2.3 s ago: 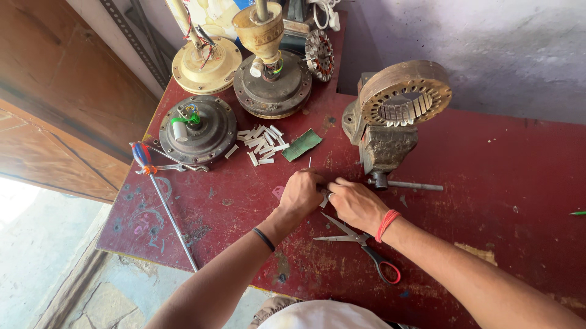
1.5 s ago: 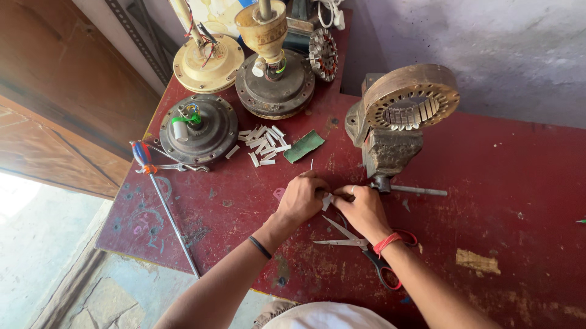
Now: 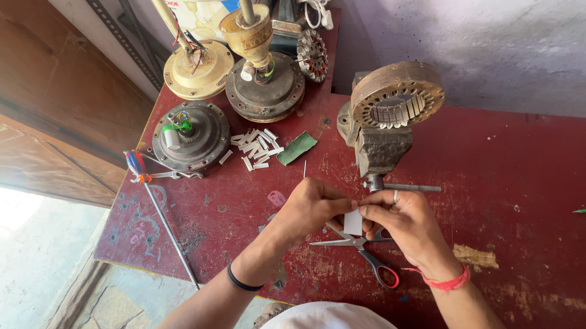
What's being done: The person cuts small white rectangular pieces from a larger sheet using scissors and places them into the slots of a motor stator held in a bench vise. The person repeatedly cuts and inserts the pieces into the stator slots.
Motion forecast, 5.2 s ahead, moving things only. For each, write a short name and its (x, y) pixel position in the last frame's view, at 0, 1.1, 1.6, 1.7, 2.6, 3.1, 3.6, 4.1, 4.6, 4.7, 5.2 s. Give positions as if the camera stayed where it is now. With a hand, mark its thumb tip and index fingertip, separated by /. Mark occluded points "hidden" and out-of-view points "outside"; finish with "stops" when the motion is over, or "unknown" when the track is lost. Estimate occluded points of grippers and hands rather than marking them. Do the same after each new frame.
small white paper piece: (353, 222) (355, 230) (361, 241) (360, 242) (366, 192) (365, 169) (371, 147) (377, 156) (385, 162) (385, 163) (381, 182)
left hand: (354, 202)/(356, 207) (356, 214)/(360, 208) (360, 229)/(368, 222) (358, 230)/(366, 224) (361, 191)/(366, 191) (366, 163)/(364, 148) (377, 159)/(378, 173) (388, 168)/(388, 185) (386, 158)/(385, 152) (385, 156)/(388, 154) (383, 162)/(380, 167)
right hand: (365, 210)/(357, 210) (373, 216)/(365, 217) (378, 223)/(372, 227) (379, 224)/(372, 228) (379, 192)/(378, 183) (384, 172)/(378, 164) (398, 166)/(393, 157) (408, 172)/(403, 164) (400, 160)/(399, 151) (401, 161)/(397, 153) (392, 171)/(389, 162)

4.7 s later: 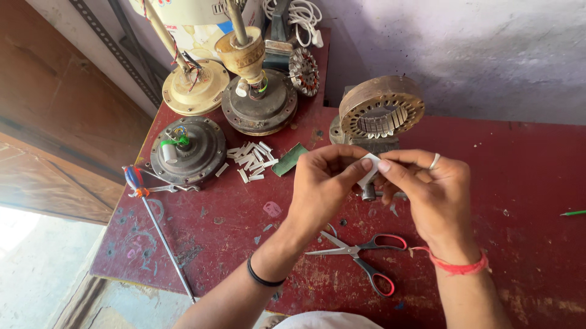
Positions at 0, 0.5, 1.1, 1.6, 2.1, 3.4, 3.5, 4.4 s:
small white paper piece: (370, 167) (367, 185) (364, 195) (363, 196) (362, 199) (318, 207) stops
left hand: (370, 160)/(373, 158) (368, 166)/(367, 171) (361, 175)/(360, 176) (357, 178)/(358, 176) (358, 186)/(362, 181) (317, 205)/(319, 199) stops
right hand: (385, 164)/(381, 157) (377, 174)/(374, 166) (372, 180)/(369, 175) (374, 184)/(371, 174) (381, 187)/(372, 187) (328, 210)/(327, 201) (326, 209)/(326, 200) (323, 206)/(327, 202)

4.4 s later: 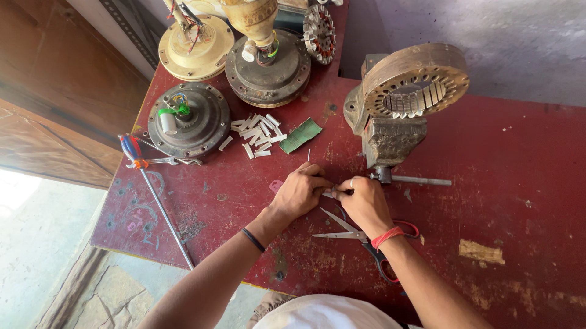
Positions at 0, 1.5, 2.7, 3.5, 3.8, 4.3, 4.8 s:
small white paper piece: (331, 193) (328, 190) (346, 167) (377, 144) stops
left hand: (322, 191)/(331, 185) (323, 196)/(337, 180) (339, 179)/(340, 174) (362, 158)/(348, 135) (364, 155)/(343, 139) (364, 152)/(343, 138) (369, 155)/(351, 143)
right hand: (333, 193)/(337, 189) (336, 195)/(336, 190) (351, 184)/(352, 179) (375, 162)/(374, 158) (378, 162)/(376, 155) (381, 161)/(397, 150) (388, 164)/(387, 151)

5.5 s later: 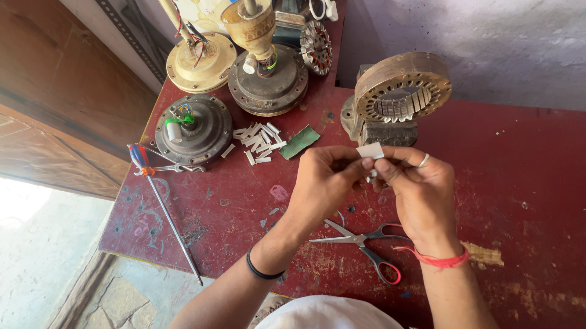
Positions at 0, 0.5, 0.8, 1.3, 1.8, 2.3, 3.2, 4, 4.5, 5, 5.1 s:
small white paper piece: (370, 152) (369, 153) (370, 153) (368, 156) (366, 161) (364, 158) (355, 150) (355, 170) (355, 172) (350, 182) (348, 185)
left hand: (371, 161)/(371, 162) (377, 164)/(378, 174) (377, 167)/(378, 183) (382, 170)/(385, 182) (385, 171)/(383, 189) (379, 163)/(374, 149) (366, 147)/(368, 148) (361, 152)/(362, 153) (348, 157)/(353, 163) (350, 169)/(349, 168) (346, 171)/(347, 170)
right hand: (382, 165)/(380, 151) (390, 165)/(387, 156) (395, 170)/(387, 162) (396, 166)/(387, 161) (394, 162)/(386, 154) (384, 159)/(385, 156) (375, 153)/(370, 150) (371, 161)/(366, 164) (361, 170)/(354, 167) (359, 177)/(353, 176) (357, 178)/(352, 179)

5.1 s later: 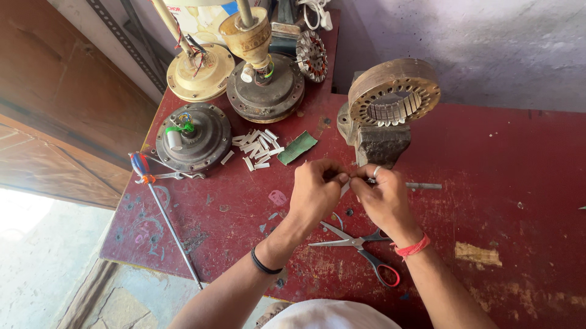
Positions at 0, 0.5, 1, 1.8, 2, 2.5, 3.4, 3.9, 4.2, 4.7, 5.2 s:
small white paper piece: (345, 187) (321, 192) stops
red and black scissors: (357, 242) (346, 238) (359, 239) (367, 221) (367, 221) (367, 220) (363, 224) (375, 222) (369, 219) (366, 214) (363, 211)
left hand: (343, 174)/(344, 173) (322, 184)/(327, 181) (316, 197)/(324, 188) (313, 201)/(319, 194) (314, 200)/(319, 193) (332, 194)/(316, 183) (331, 193)/(317, 166) (322, 213)/(320, 196) (320, 216)/(327, 197) stops
right hand: (354, 181)/(349, 182) (334, 232)/(340, 214) (335, 249)/(343, 216) (344, 209)/(341, 198) (342, 210)/(339, 198) (348, 216)/(341, 195) (344, 219)/(337, 200) (352, 209)/(353, 207) (344, 206)/(345, 202) stops

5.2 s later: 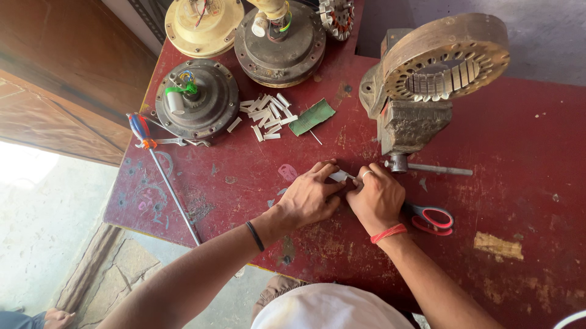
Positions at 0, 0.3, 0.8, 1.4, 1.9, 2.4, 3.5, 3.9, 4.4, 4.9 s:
small white paper piece: (339, 175) (340, 177) (338, 178) (338, 174) (339, 173) (337, 178) (341, 189) stops
red and black scissors: (382, 196) (384, 202) (382, 214) (379, 197) (379, 205) (421, 242) (444, 246) stops
left hand: (333, 199)/(344, 183) (333, 201)/(345, 186) (336, 189)/(341, 179) (335, 190)/(340, 178) (336, 188)/(341, 176) (340, 189)/(328, 164) (335, 182)/(339, 174) (336, 181)/(340, 175) (336, 180)/(340, 177) (340, 185)/(339, 176)
right hand: (357, 187)/(362, 185) (359, 185)/(362, 182) (361, 186)/(361, 187) (362, 191)/(361, 187) (357, 195)/(358, 190) (390, 209)/(392, 204) (350, 184)/(350, 178) (351, 183)/(349, 177) (356, 183)/(352, 179) (356, 186)/(355, 183)

